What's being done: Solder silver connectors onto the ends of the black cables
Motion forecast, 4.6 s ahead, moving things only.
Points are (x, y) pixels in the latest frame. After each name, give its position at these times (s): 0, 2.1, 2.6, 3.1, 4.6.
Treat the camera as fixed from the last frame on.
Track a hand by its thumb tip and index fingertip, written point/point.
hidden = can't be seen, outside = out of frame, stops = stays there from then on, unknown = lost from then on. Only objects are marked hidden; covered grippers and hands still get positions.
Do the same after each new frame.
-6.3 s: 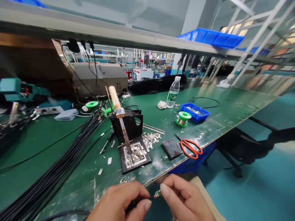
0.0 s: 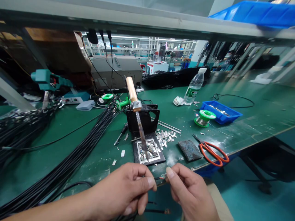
black cable with silver connector: (154, 180) (154, 194) stops
black cable with silver connector: hidden (91, 119) (115, 144) (154, 186) (153, 188)
left hand: (161, 180)/(153, 190) (102, 108)/(98, 115) unknown

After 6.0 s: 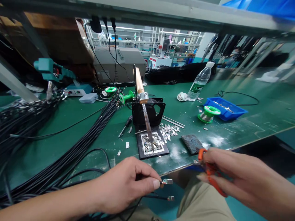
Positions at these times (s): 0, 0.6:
orange-handled scissors: (208, 169) (187, 173)
left hand: (163, 183)/(160, 196) (161, 186)/(149, 201)
right hand: (199, 170)/(204, 176) (191, 172)/(190, 174)

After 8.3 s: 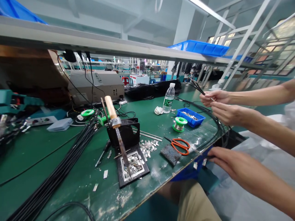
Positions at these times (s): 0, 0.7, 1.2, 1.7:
small bunch of black cables: (206, 158) (190, 176) (172, 196) (177, 206)

